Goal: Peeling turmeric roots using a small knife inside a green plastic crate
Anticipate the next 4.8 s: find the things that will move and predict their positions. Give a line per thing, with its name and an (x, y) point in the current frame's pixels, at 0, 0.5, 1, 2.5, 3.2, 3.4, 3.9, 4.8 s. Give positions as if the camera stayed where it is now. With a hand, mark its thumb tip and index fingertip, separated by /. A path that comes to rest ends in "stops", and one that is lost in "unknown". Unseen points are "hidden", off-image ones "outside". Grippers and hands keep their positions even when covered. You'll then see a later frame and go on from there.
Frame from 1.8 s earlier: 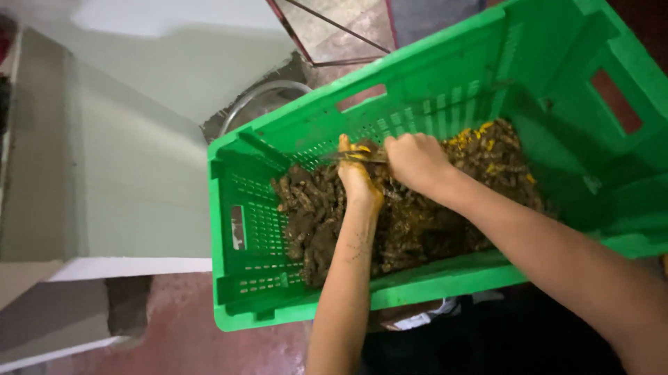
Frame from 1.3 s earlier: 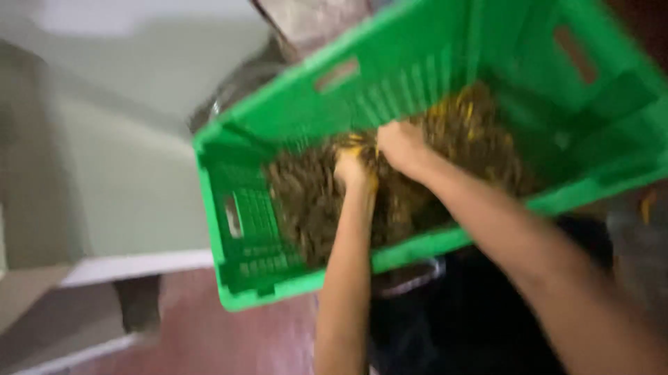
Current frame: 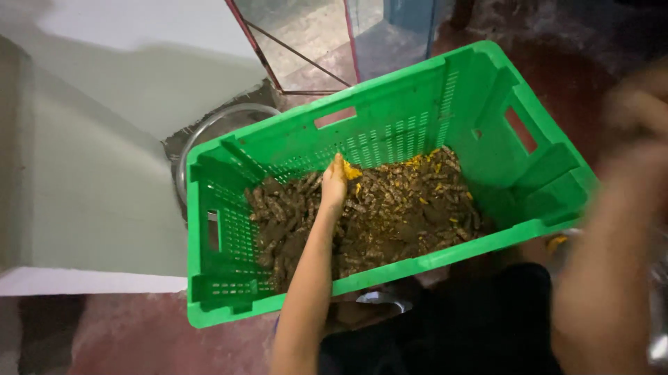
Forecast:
small knife: hidden (380, 137) (353, 184) (353, 182) (358, 174) (357, 177) (361, 183) (360, 174)
left hand: (342, 153)/(344, 160) (348, 161)/(351, 164) (334, 157)/(352, 165) (331, 157)/(350, 167) (335, 168)/(345, 177) (337, 166)/(347, 179) (341, 157)/(354, 169) (339, 154)/(356, 160)
right hand: (470, 142)/(472, 144) (392, 148)/(400, 145) (371, 187)/(374, 176) (371, 191)/(373, 183) (370, 183)/(375, 179) (367, 189)/(369, 185) (371, 193)/(375, 187) (373, 185)/(376, 185)

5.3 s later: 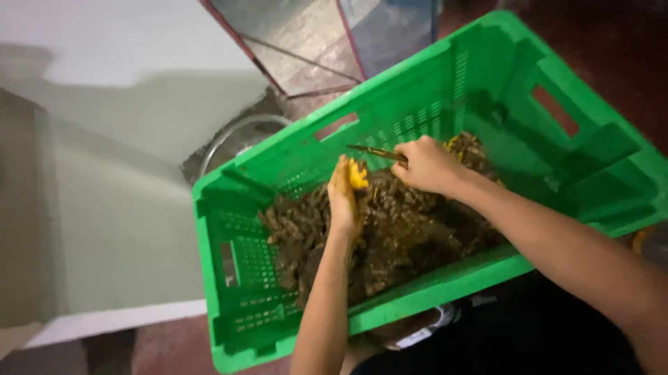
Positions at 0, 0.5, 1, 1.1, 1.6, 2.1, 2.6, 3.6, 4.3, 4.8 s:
small knife: (386, 154) (364, 193) (368, 191) (367, 192) (360, 195) (360, 192) (361, 191) (368, 185) (361, 189) (363, 189)
partly peeled turmeric root: (358, 175) (357, 176) (361, 183) (357, 190) (352, 181) (355, 180) (359, 180) (349, 181) (348, 181) (358, 182)
left hand: (345, 162)/(357, 166) (344, 162)/(359, 169) (348, 177)/(355, 179) (344, 181)/(355, 184) (338, 171)/(354, 176) (339, 170)/(358, 177) (346, 172)/(365, 178) (338, 174)/(350, 183) (333, 170)/(340, 175) (346, 169)/(361, 173)
right hand: (400, 170)/(401, 166) (382, 201)/(383, 188) (396, 186)/(399, 183) (419, 166)/(424, 166) (373, 204)/(378, 197) (369, 207)/(382, 203) (367, 202)/(379, 196) (391, 187)/(392, 182) (377, 195)/(384, 192) (375, 198)/(382, 192)

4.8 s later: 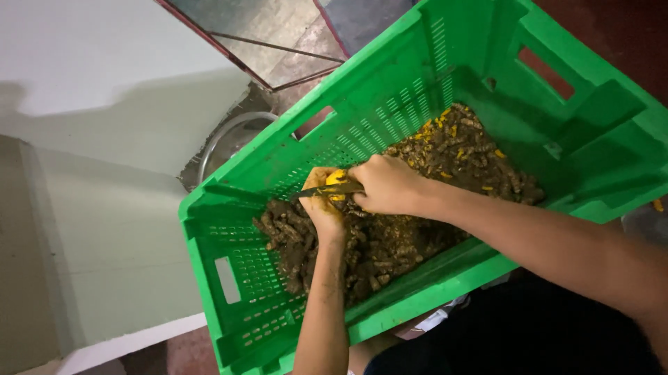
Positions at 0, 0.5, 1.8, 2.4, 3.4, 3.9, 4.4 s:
small knife: (343, 189) (351, 200) (353, 199) (348, 191) (404, 124) (342, 192) (348, 184)
partly peeled turmeric root: (337, 183) (344, 194) (333, 178) (343, 173) (338, 176) (344, 169) (344, 168)
left hand: (322, 172)/(339, 173) (329, 183)/(344, 185) (322, 175)/(333, 185) (324, 172)/(344, 167) (321, 173)/(331, 173) (324, 162)/(344, 157) (328, 171)/(347, 164)
right hand: (357, 197)/(365, 188) (363, 205)/(371, 198) (373, 195)/(372, 178) (367, 182)/(383, 187) (399, 136)/(419, 134) (346, 196)/(364, 177) (365, 171)/(377, 150)

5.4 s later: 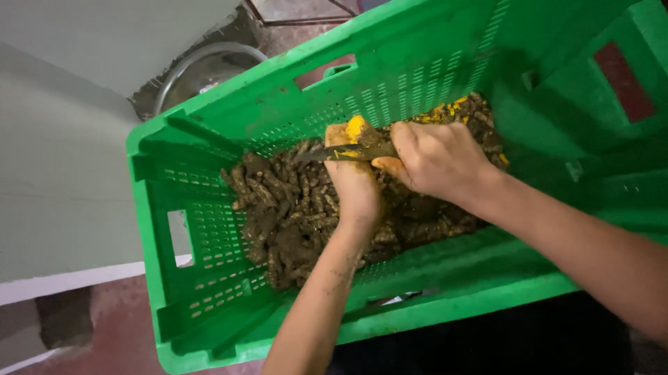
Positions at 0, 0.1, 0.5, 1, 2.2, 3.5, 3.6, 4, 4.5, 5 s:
small knife: (365, 152) (376, 118) (379, 106) (358, 152) (359, 152) (401, 107) (367, 144) (396, 88) (382, 117) (397, 103)
partly peeled turmeric root: (361, 133) (372, 151) (357, 132) (356, 130) (350, 135) (356, 141) (357, 137) (360, 148) (372, 128) (385, 135)
left hand: (337, 132)/(352, 133) (349, 132)/(372, 138) (335, 125)/(344, 130) (337, 124)/(351, 120) (322, 125)/(350, 124) (331, 121)/(351, 132) (325, 124)/(347, 133) (331, 122)/(360, 136) (349, 127)/(351, 105) (370, 117)/(385, 116)
right hand: (374, 159)/(402, 136) (387, 144)/(418, 126) (395, 122)/(420, 118) (369, 161)/(390, 136) (369, 163)/(387, 147) (415, 114)/(429, 106) (390, 146)/(410, 133) (415, 104)/(440, 109) (380, 151)/(392, 121) (411, 137)/(411, 99)

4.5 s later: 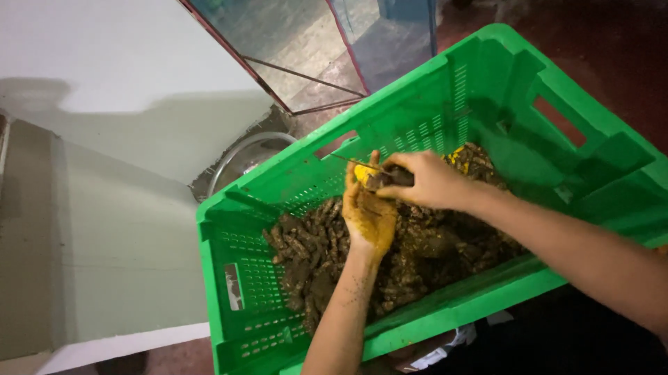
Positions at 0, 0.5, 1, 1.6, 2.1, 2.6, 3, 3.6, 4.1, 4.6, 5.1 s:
small knife: (376, 169) (382, 158) (365, 208) (379, 195) (395, 176) (392, 169) (377, 205) (377, 196) (389, 170) (390, 156) (361, 192)
partly peeled turmeric root: (371, 177) (380, 180) (368, 193) (375, 181) (398, 198) (379, 194) (376, 193) (372, 198) (390, 197) (382, 187) (367, 184)
left hand: (355, 179)/(354, 164) (368, 170)/(379, 167) (360, 180)/(374, 176) (363, 180)/(378, 170) (377, 184)/(380, 182) (365, 174)/(383, 180) (357, 180)/(376, 186) (361, 181)/(368, 180) (374, 184)/(386, 184) (365, 168)/(377, 177) (349, 171)/(361, 179)
right hand: (377, 192)/(385, 170) (397, 179)/(392, 154) (375, 218)/(389, 187) (384, 207)/(408, 183) (419, 187)/(423, 162) (407, 180)/(418, 172) (385, 213)/(403, 189) (385, 204)/(408, 185) (394, 181)/(404, 171) (398, 163)/(417, 169) (375, 201)/(393, 190)

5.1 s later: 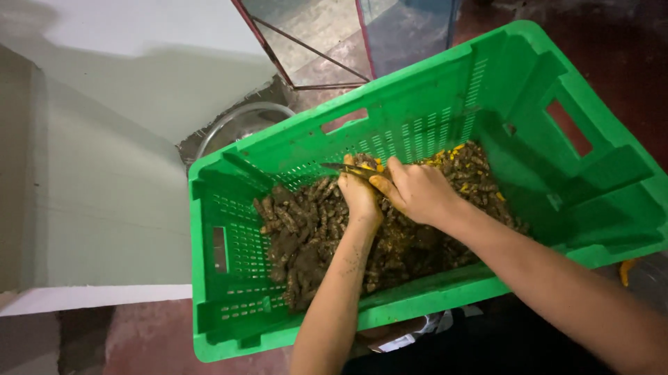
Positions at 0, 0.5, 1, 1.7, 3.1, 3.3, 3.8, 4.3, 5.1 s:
small knife: (363, 172) (362, 159) (406, 126) (357, 175) (369, 178) (362, 176) (347, 194) (346, 190) (349, 185)
partly peeled turmeric root: (366, 167) (366, 163) (367, 178) (361, 169) (364, 163) (368, 166) (354, 174) stops
left hand: (351, 151)/(361, 160) (350, 154)/(372, 161) (348, 159)/(364, 170) (348, 152)/(362, 162) (354, 144)/(362, 154) (360, 147)/(367, 146) (345, 158)/(350, 145) (332, 164)/(338, 157) (331, 164)/(339, 156)
right hand: (376, 182)/(394, 174) (371, 176)/(391, 176) (419, 145)/(439, 136) (367, 184)/(389, 175) (379, 184)/(395, 173) (377, 183)/(393, 174) (364, 201)/(378, 182) (357, 196)/(379, 174) (363, 182)/(377, 161)

